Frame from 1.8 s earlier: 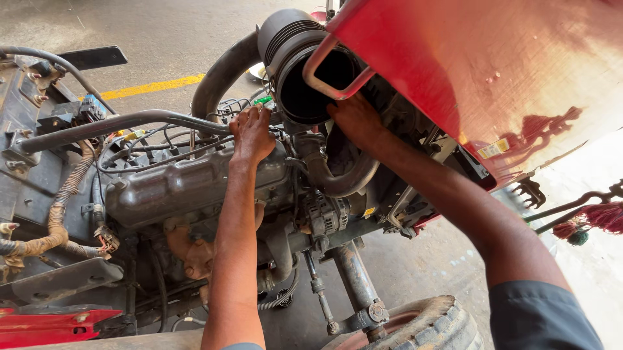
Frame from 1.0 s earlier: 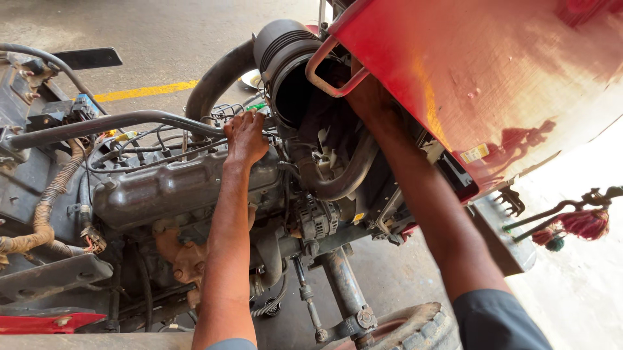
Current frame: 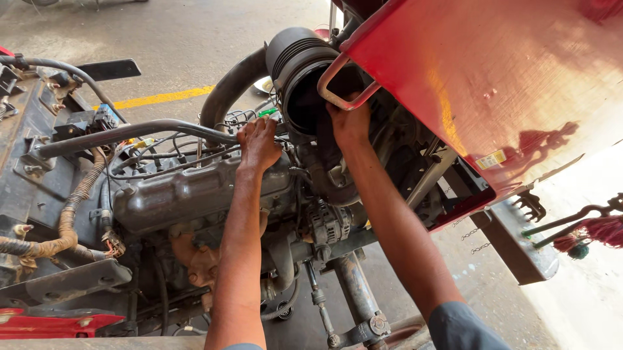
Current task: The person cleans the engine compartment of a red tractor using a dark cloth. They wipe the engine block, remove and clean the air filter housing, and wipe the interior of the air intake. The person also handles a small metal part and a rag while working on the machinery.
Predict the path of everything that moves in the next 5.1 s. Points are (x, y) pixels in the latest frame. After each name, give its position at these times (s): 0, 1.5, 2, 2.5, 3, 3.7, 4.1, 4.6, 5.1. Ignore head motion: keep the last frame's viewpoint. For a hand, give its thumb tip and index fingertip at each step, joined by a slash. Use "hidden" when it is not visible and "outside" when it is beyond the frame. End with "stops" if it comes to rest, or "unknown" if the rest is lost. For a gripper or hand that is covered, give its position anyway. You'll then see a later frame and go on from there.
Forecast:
dark cloth: (324, 128) (317, 125) (339, 130) hidden hidden (335, 140) (336, 140) (260, 131) (304, 143)
right hand: (350, 92)/(349, 90) (332, 81)/(330, 75) (298, 118)/(302, 81) (327, 113)/(341, 78) (336, 122)/(345, 95) (341, 128)/(340, 122) (339, 131)/(336, 126) (289, 115)/(295, 108) (312, 134)/(310, 128)

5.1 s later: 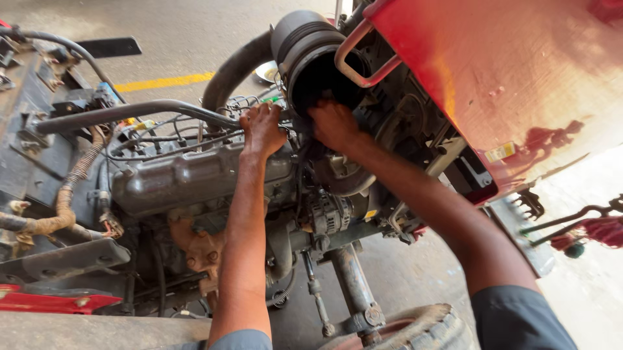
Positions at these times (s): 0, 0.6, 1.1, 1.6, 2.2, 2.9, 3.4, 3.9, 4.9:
dark cloth: (308, 131) (306, 140) (311, 145) (323, 143) (322, 144) (322, 145) (323, 146) (301, 133) (320, 133)
right hand: (316, 123)/(314, 116) (307, 111)/(307, 105) (301, 103)/(299, 94) (341, 120)/(337, 113) (327, 127)/(324, 123) (334, 130)/(323, 122) (338, 128)/(325, 113) (308, 111)/(302, 106) (325, 126)/(317, 117)

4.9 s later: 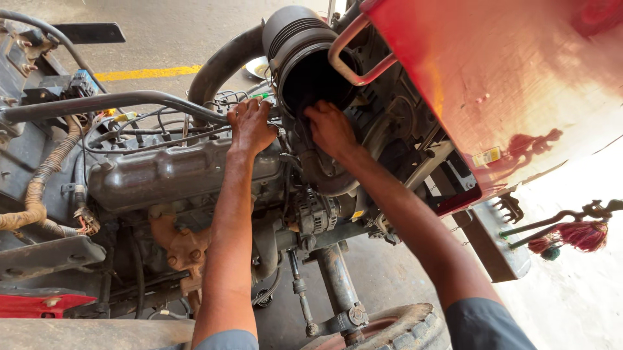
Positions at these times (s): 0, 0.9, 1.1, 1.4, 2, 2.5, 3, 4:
dark cloth: (310, 131) hidden hidden hidden hidden hidden (313, 64) hidden
right hand: (315, 124)/(307, 115) (334, 88)/(353, 71) (338, 82)/(353, 63) (338, 98)/(353, 88) (330, 80)/(343, 65) (310, 78)/(324, 55) (300, 84)/(310, 57) (316, 91)/(308, 84)

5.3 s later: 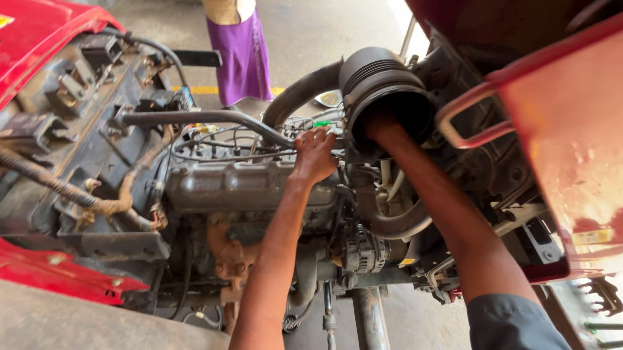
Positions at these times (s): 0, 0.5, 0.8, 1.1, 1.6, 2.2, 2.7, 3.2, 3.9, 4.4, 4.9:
dark cloth: hidden hidden (383, 101) (392, 129) (417, 233) (381, 279) (396, 322) (369, 169) (365, 146) (359, 135) (383, 107)
left hand: (332, 161)/(334, 135) (333, 159)/(332, 136) (325, 154)/(331, 134) (323, 156)/(328, 140) (325, 158)/(333, 136) (326, 159)/(334, 136) (326, 159)/(334, 136) (326, 155)/(332, 139) (321, 151)/(329, 140) (326, 153)/(324, 150) (328, 153)/(322, 150)
right hand: (362, 126)/(361, 120) (357, 105)/(357, 100) (371, 86)/(374, 83) (378, 116)/(380, 114) (417, 211)/(405, 206) (390, 272)/(380, 269) (389, 304)/(405, 315) (394, 141)/(399, 148) (358, 110)/(367, 110) (352, 103)/(359, 101) (367, 106)/(372, 104)

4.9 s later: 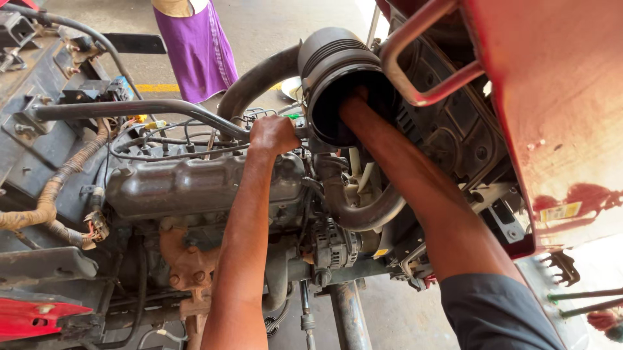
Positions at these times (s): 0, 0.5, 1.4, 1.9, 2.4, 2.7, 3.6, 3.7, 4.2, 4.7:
dark cloth: (349, 93) (334, 127) (422, 275) outside outside outside (363, 152) (354, 129) (347, 112) (355, 100)
left hand: (291, 143)/(285, 140) (291, 141)/(287, 138) (297, 137)/(289, 128) (422, 344)/(431, 337) outside (409, 314)/(412, 320) (344, 91)/(333, 59) (341, 84)/(336, 53) (336, 85)/(334, 57) (334, 84)/(334, 58)
right hand: (331, 93)/(337, 90) (320, 77)/(324, 75) (407, 250)/(414, 220) (466, 342)/(438, 330) outside outside (359, 101)/(360, 88) (346, 88)/(348, 75) (332, 84)/(337, 70) (329, 86)/(329, 72)

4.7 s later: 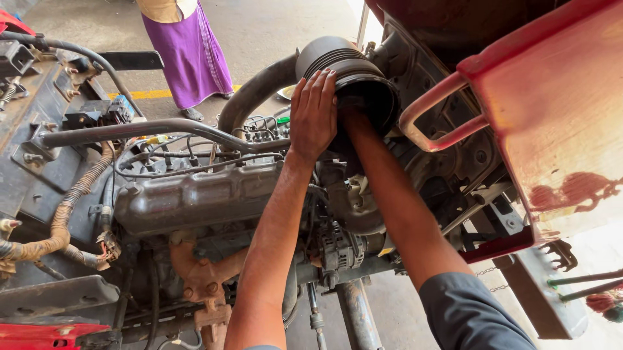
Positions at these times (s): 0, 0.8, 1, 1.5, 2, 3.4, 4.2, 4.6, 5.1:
dark cloth: (350, 103) (349, 94) (347, 96) (352, 104) (343, 101) (346, 101) (345, 117) (347, 108) (349, 98)
right hand: (324, 92)/(323, 78) (327, 87)/(323, 73) (322, 84)/(315, 71) (327, 103)/(329, 85) (323, 92)/(325, 75) (338, 94)/(322, 85) (331, 100)/(328, 81) (329, 75)/(318, 66) (328, 91)/(332, 76)

